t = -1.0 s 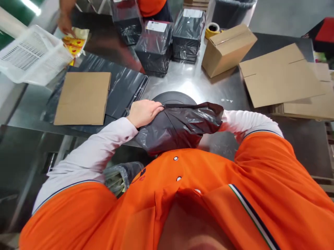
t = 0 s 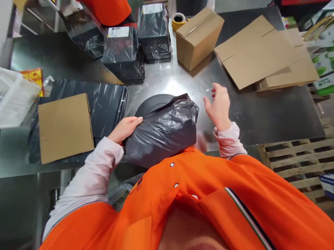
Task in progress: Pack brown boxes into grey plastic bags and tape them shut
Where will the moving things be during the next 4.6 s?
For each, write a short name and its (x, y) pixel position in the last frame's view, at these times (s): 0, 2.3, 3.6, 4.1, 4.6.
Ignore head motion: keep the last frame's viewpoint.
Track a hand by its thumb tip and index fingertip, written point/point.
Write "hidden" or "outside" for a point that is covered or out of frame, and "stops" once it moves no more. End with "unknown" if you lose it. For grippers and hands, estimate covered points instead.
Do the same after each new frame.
box wrapped in grey plastic bag: (163, 131) (153, 131) (127, 159) (127, 160) (130, 150)
right hand: (198, 96)/(202, 88) (154, 145)/(149, 125) (162, 139)/(150, 122) (162, 139)/(150, 123) (157, 140)/(151, 122)

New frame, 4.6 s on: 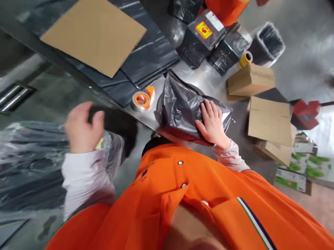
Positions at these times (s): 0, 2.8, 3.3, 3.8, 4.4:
box wrapped in grey plastic bag: (189, 110) (182, 117) stops
orange tape dispenser: (143, 99) hidden (148, 93) (173, 54) (205, 67)
right hand: (196, 121)/(200, 104) (179, 124)/(173, 128) (212, 105)/(207, 110) (202, 81)/(201, 81) (203, 78)/(204, 81)

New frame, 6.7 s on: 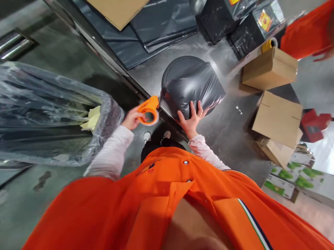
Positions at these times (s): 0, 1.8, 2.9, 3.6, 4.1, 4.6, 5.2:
box wrapped in grey plastic bag: (197, 90) (175, 79) (227, 91) (231, 91) (231, 91) (216, 87) (189, 67)
orange tape dispenser: (148, 112) (140, 76) (218, 41) (224, 59) (191, 74) (153, 76) (172, 139)
left hand: (146, 109)/(149, 101) (144, 82)/(149, 80) (212, 34)/(217, 36) (223, 52)/(225, 58) (189, 66)/(195, 72) (148, 65)/(159, 71) (171, 145)/(169, 130)
right hand: (178, 111)/(188, 101) (167, 43)/(178, 58) (235, 71)/(229, 78) (231, 66)/(228, 67) (239, 108)/(242, 93) (209, 111)/(212, 92) (169, 41)/(183, 47)

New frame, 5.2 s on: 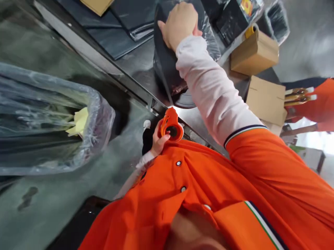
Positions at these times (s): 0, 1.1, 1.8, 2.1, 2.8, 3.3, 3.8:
box wrapped in grey plastic bag: (180, 49) (187, 37) (193, 29) (197, 29) (216, 28) (228, 27) (231, 26)
orange tape dispenser: (171, 126) hidden (140, 56) (139, 60) (148, 70) hidden hidden
right hand: (157, 18)/(173, 20) (172, 55)/(182, 12) (182, 66)/(196, 61) (183, 60)/(193, 61) unknown

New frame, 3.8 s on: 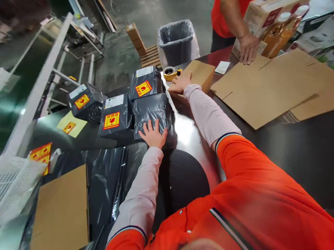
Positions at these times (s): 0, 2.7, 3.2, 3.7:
box wrapped in grey plastic bag: (152, 117) (143, 160) stops
brown cardboard box: (194, 80) (161, 226) (152, 224) (143, 214)
right hand: (164, 85)/(170, 82) outside outside (135, 244)/(117, 228)

